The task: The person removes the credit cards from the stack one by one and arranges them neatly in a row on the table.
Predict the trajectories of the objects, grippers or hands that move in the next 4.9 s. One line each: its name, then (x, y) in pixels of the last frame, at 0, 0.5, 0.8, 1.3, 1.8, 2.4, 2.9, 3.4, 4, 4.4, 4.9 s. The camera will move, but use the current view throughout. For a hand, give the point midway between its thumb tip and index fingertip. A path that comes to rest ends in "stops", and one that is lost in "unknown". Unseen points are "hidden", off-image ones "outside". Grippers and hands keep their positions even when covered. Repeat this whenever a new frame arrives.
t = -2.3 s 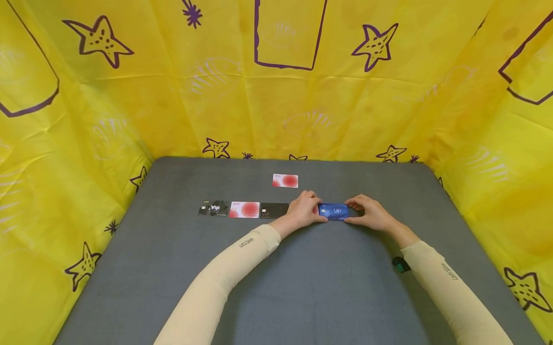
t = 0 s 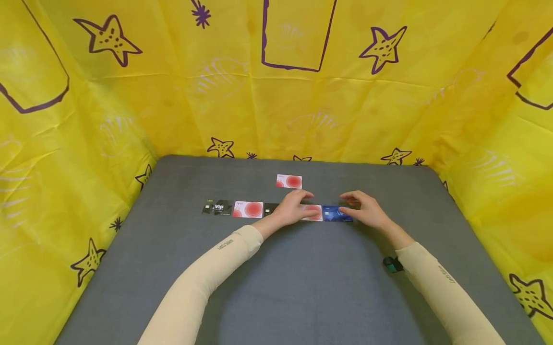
left hand: (313, 205) (301, 204) (294, 201) (283, 195) (277, 191) (275, 187) (274, 182) stops
right hand: (339, 204) (324, 202) (314, 199) (307, 193) (304, 191) (300, 187) stops

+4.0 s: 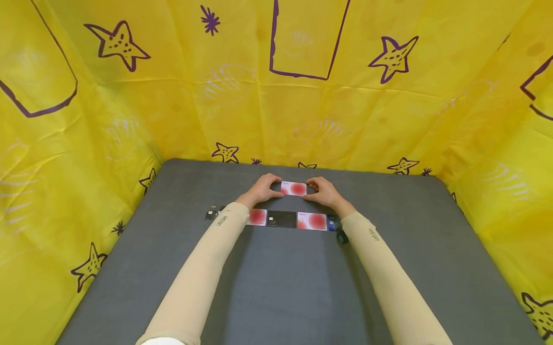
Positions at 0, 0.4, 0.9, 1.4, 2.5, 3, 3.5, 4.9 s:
red and white card: (294, 189) (293, 189) (294, 189) (294, 190) (294, 189) (295, 187) (297, 192) (313, 211)
left hand: (279, 188) (280, 188) (280, 188) (280, 188) (281, 188) (281, 188) (284, 192) (298, 211)
right hand: (302, 191) (302, 190) (302, 191) (302, 191) (301, 191) (301, 190) (304, 193) (322, 213)

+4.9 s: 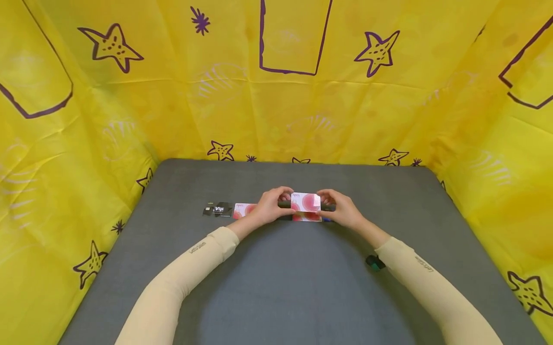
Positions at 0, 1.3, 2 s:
red and white card: (306, 202) (344, 216) (363, 215)
left hand: (292, 204) (332, 217) (351, 217)
right hand: (315, 205) (353, 218) (373, 217)

